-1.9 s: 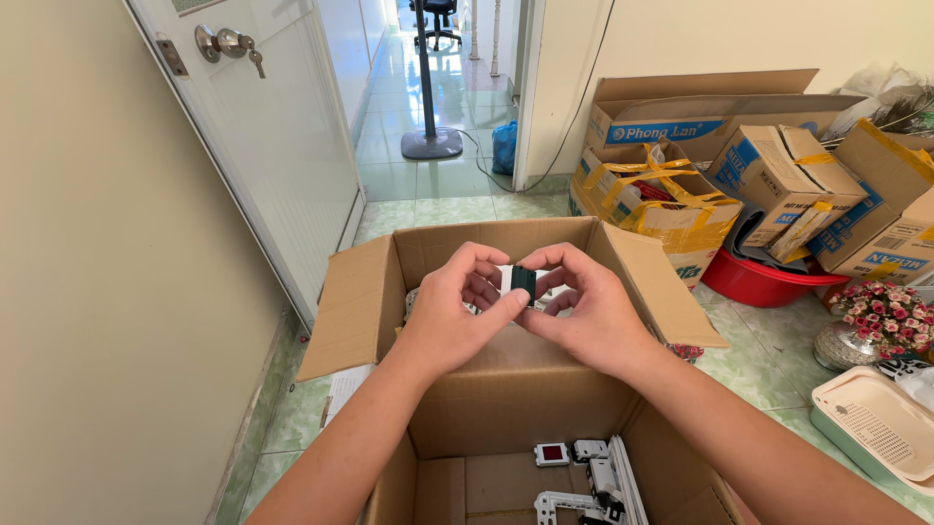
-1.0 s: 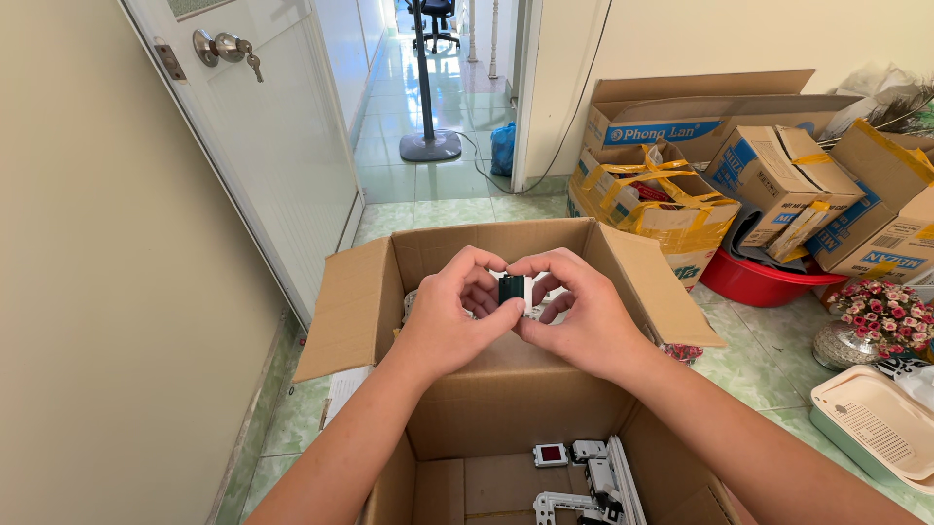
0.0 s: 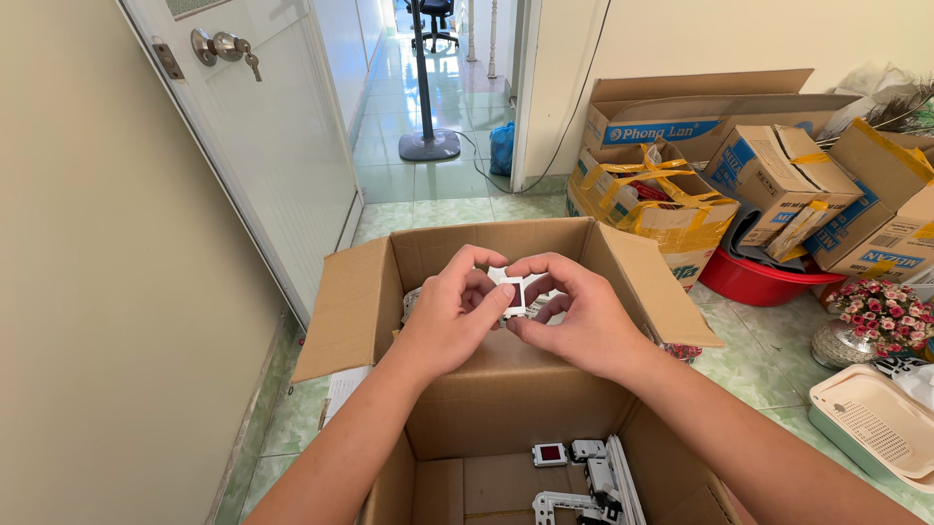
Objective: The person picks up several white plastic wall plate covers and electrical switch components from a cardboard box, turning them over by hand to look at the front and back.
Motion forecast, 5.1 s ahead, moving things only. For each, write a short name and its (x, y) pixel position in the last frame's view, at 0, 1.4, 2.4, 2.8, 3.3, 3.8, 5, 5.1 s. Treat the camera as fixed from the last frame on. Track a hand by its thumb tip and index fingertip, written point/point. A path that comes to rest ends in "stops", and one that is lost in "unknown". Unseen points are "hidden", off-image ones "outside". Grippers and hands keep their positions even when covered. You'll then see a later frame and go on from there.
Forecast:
white plastic wall plate frame: hidden hidden hidden (535, 392) (514, 254) stops
left hand: (506, 289)/(505, 268) (499, 290)/(498, 268) (500, 297)/(503, 285) (499, 286)/(500, 292) (504, 278)/(499, 271) (494, 276)/(494, 268) (474, 268)/(491, 256) (479, 265)/(489, 252)
right hand: (513, 324)/(514, 278) (538, 299)/(532, 255) (582, 481)/(587, 486) (558, 352)/(530, 357) (536, 251)/(522, 219) (538, 273)/(551, 238) (547, 279)/(533, 246) (541, 279)/(529, 243)

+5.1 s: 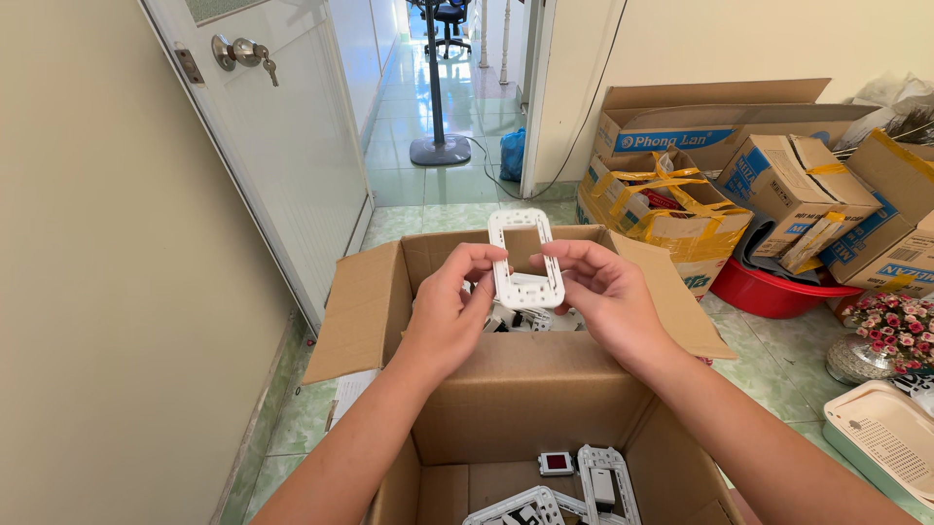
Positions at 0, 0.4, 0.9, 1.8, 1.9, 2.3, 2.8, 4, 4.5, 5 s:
left hand: (490, 270)/(501, 258) (491, 267)/(501, 261) (496, 274)/(489, 241) (508, 288)/(510, 270) (499, 281)/(503, 269) (500, 277)/(499, 254) (509, 281)/(507, 269) (508, 277)/(507, 261) (511, 285)/(500, 257) (488, 276)/(501, 255)
right hand: (552, 286)/(540, 249) (548, 268)/(539, 257) (541, 281)/(541, 256) (539, 288)/(547, 266) (540, 284)/(552, 260) (537, 282)/(541, 250) (526, 294)/(532, 272) (532, 291)/(550, 261) (538, 283)/(554, 261) (552, 287)/(536, 251)

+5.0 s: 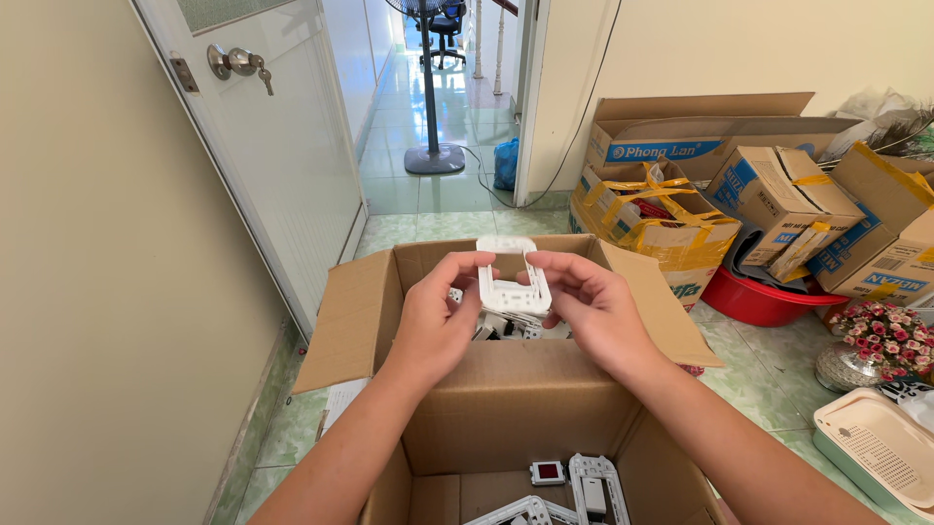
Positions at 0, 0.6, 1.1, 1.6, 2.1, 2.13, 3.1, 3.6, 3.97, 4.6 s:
white plastic wall plate frame: (512, 276) (514, 282) (522, 291) (515, 282) (507, 284) (508, 288) (492, 310) hidden hidden hidden
white plastic wall plate frame: (597, 493) (597, 493) (597, 493) (597, 493) (597, 493) (597, 493) hidden hidden hidden (500, 262)
left hand: (481, 285)/(494, 264) (478, 285)/(495, 269) (516, 313)/(518, 291) (503, 303)/(507, 297) (491, 293)/(505, 284) (495, 295)/(507, 287) (444, 259)/(441, 257) (471, 283)/(469, 277) (473, 292)/(475, 287) (473, 290)/(494, 271)
right hand: (544, 296)/(528, 260) (541, 285)/(529, 267) (528, 307)/(527, 280) (530, 299)/(542, 275) (516, 318)/(528, 282) (512, 326)/(526, 286) (525, 296)/(507, 290) (568, 482)/(554, 481) (600, 473)/(598, 476) (511, 288)/(507, 290)

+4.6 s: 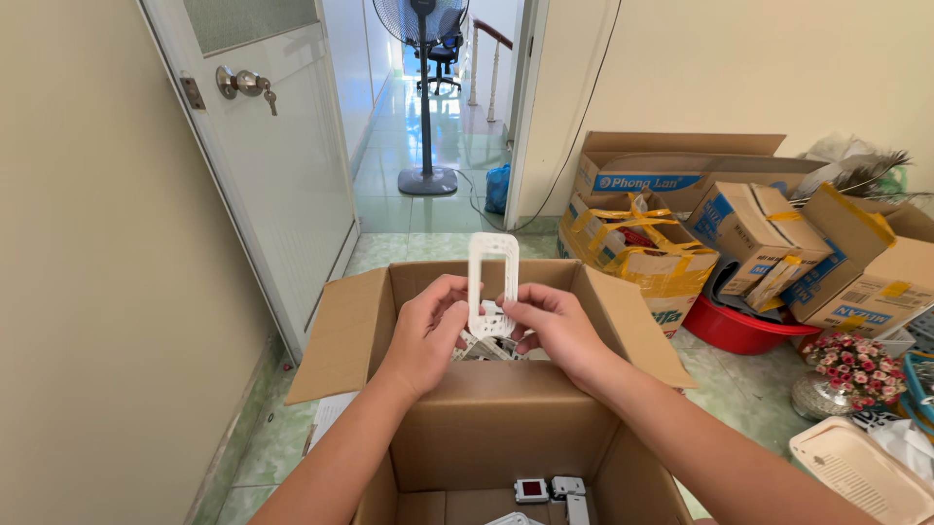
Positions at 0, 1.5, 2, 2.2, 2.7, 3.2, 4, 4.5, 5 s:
white plastic wall plate frame: (493, 284) (502, 297) (502, 296) (501, 301) (506, 301) (509, 301) (496, 320) (505, 293) (501, 298)
left hand: (465, 310)/(485, 292) (471, 306)/(485, 296) (473, 297)/(483, 291) (474, 295)/(486, 292) (494, 313)/(497, 311) (496, 318)/(496, 310) (494, 321)/(495, 308) (486, 305)/(478, 313) (484, 307)/(472, 268)
right hand: (501, 309)/(497, 311) (529, 298)/(525, 285) (525, 305)/(513, 296) (532, 301)/(516, 287) (515, 316)/(516, 290) (517, 314)/(525, 285) (488, 351)/(495, 319) (522, 299)/(517, 293) (517, 308)/(523, 281)

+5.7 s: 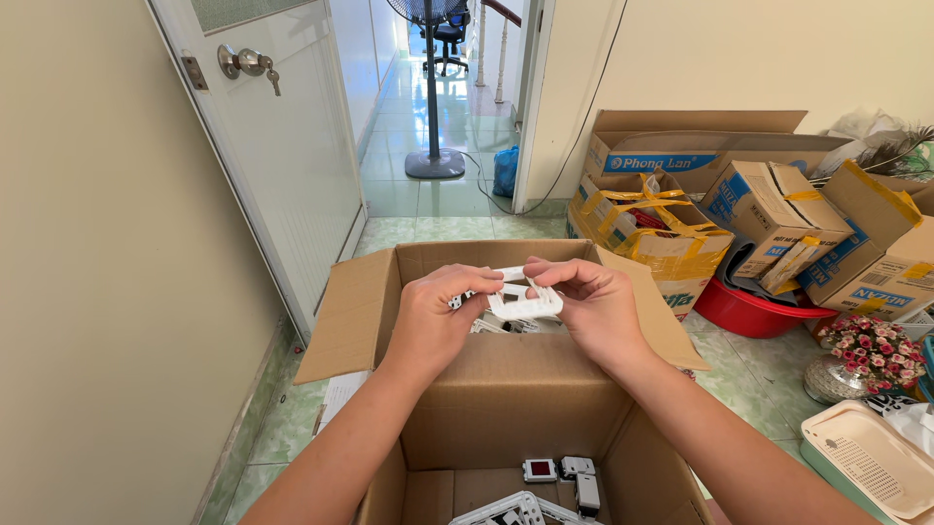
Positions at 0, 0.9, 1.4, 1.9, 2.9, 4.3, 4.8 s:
white plastic wall plate frame: (522, 293) (514, 273) (510, 271) (513, 276) (506, 293) hidden hidden
left hand: (491, 293)/(504, 290) (487, 276)/(496, 273) (484, 274)/(491, 258) (503, 291)/(492, 244) (497, 289)/(509, 274) (488, 289)/(460, 317) (491, 296)/(464, 322)
right hand: (524, 294)/(534, 279) (536, 276)/(530, 265) (532, 284)/(528, 266) (524, 298)/(527, 272) (502, 327)/(510, 277) outside/(509, 524) (514, 500)/(507, 506)

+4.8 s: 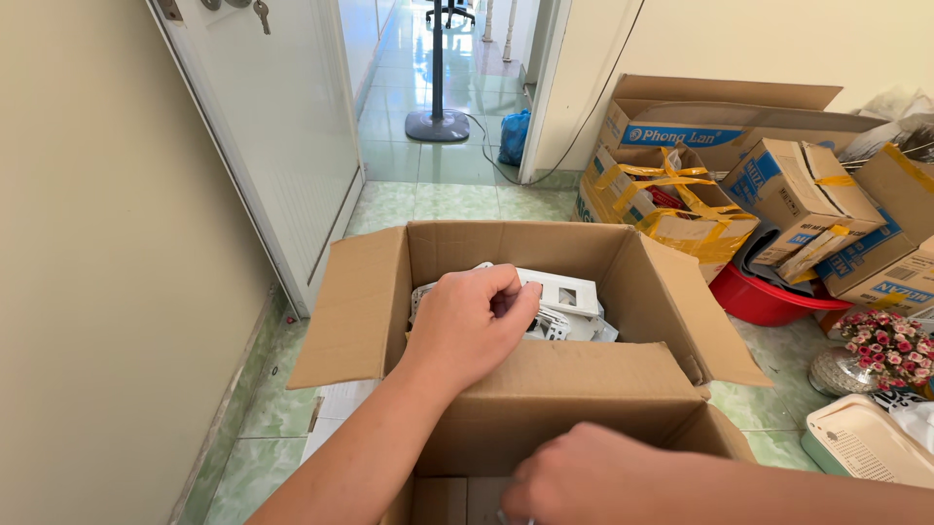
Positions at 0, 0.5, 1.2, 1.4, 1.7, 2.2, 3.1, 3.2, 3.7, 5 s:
white plastic wall plate frame: (511, 519) (568, 264) (561, 251) (570, 258) (570, 272) (564, 254) (559, 257) (559, 258) (576, 284) (564, 255)
left hand: (529, 288)/(496, 319) (501, 247)/(501, 298) (537, 280)/(534, 260) (531, 272)/(534, 265) (523, 269)/(541, 256) (507, 266)/(529, 246) (522, 262)/(518, 231) (525, 264)/(521, 232) (566, 312)/(579, 268) (544, 275)/(527, 273)
right hand: (543, 521)/(534, 524) (598, 285)/(597, 270) (569, 272)/(569, 239) (575, 272)/(579, 250) (571, 278)/(576, 259) (597, 269)/(585, 238) (573, 280)/(579, 246) (573, 277)/(580, 244) (565, 290)/(565, 260) (574, 272)/(579, 266)

